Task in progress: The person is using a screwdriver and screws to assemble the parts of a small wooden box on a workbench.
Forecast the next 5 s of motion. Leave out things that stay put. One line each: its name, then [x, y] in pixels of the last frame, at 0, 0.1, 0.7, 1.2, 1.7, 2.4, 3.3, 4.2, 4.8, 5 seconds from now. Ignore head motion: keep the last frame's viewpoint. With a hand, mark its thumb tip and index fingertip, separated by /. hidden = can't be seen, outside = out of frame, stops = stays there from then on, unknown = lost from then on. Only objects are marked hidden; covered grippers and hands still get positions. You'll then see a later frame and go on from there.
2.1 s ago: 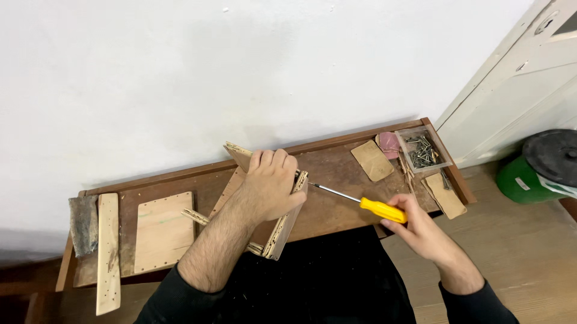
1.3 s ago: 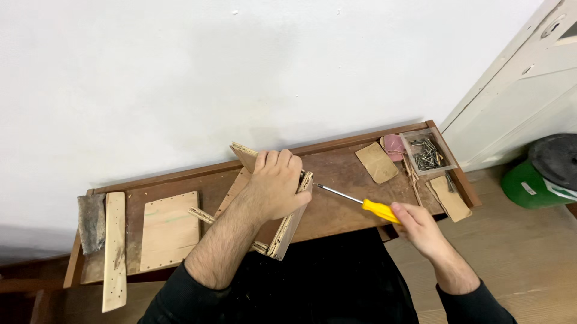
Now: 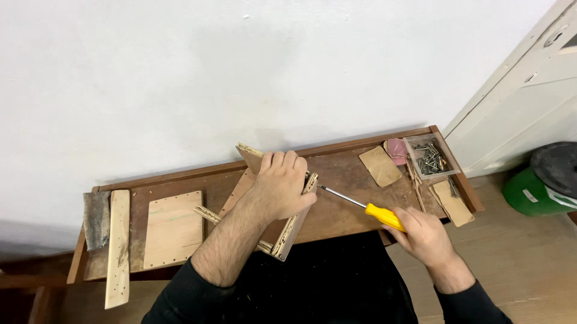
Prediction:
right hand: [387, 224]/[391, 209] [385, 221]/[385, 225] [377, 223]/[384, 209] [376, 224]/[380, 213] [371, 227]/[379, 212] [380, 221]/[378, 215] [374, 217]/[368, 212] [376, 222]/[381, 204] [381, 216]/[381, 205] [380, 215]/[382, 204]

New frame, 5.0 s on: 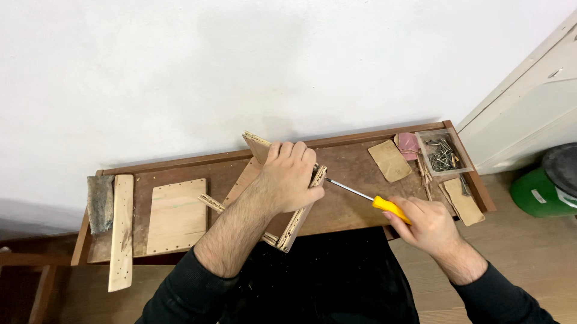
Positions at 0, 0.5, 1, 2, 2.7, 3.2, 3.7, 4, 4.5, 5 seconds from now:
right hand: [388, 212]/[390, 200] [387, 213]/[390, 200] [386, 206]/[382, 204] [381, 205]/[375, 212] [377, 210]/[379, 214] [380, 214]/[381, 199] [376, 201]/[371, 209] [380, 208]/[385, 196] [375, 204]/[376, 216] [375, 207]/[378, 200]

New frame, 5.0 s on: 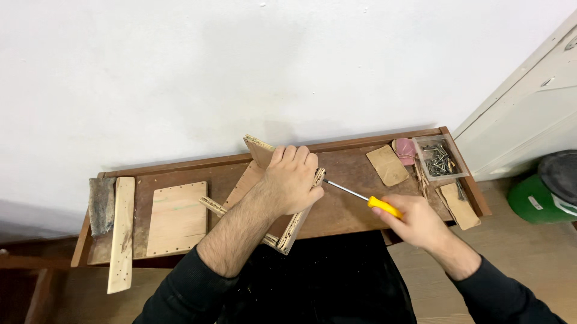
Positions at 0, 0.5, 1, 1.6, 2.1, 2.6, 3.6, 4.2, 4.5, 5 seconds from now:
partly assembled plywood box: [275, 196] [276, 196] [276, 196] [277, 196] [276, 196] [278, 197] [283, 198] [273, 186] [285, 185] [285, 186]
yellow-handled screwdriver: [371, 202] [384, 193] [381, 191] [381, 192] [394, 205] [385, 199] [334, 201] stops
left hand: [318, 187]/[307, 172] [321, 187]/[307, 171] [317, 186]/[307, 171] [317, 187]/[308, 172] [332, 191]/[316, 163] [254, 245]/[252, 218] [258, 236]/[253, 229] [330, 229]/[290, 224] [338, 228]/[303, 221] [278, 248]/[236, 210]
right hand: [374, 211]/[378, 204] [389, 201]/[389, 191] [388, 199]/[385, 188] [394, 194]/[388, 188] [407, 209]/[403, 204] [391, 211]/[395, 198] [318, 243]/[321, 197] [314, 239]/[322, 204] [314, 239]/[323, 205] [388, 213]/[394, 200]

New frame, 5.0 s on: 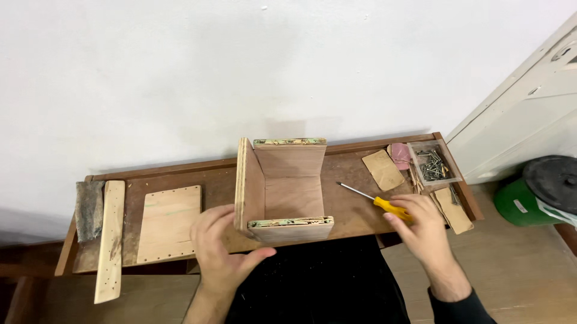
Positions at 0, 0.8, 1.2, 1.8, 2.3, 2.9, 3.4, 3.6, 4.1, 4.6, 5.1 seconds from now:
partly assembled plywood box: [284, 190] [284, 190] [290, 188] [296, 188] [295, 187] [287, 188] [287, 190] [287, 189] [281, 190] [281, 184] [281, 184]
left hand: [277, 253]/[234, 214] [209, 190]/[237, 152] [232, 181]/[243, 148] [242, 178]/[248, 146] [243, 176]/[248, 146] [235, 177]/[244, 148] [233, 178]/[248, 156] [233, 179]/[252, 151] [227, 178]/[230, 152] [268, 229]/[258, 211] [263, 224]/[253, 206]
right hand: [385, 216]/[390, 204] [358, 183]/[359, 158] [330, 174]/[332, 147] [329, 176]/[329, 147] [329, 175]/[329, 146] [331, 183]/[337, 143] [368, 220]/[362, 196] [358, 237]/[354, 215] [336, 231]/[336, 221] [450, 161]/[450, 156] [434, 158]/[439, 159]

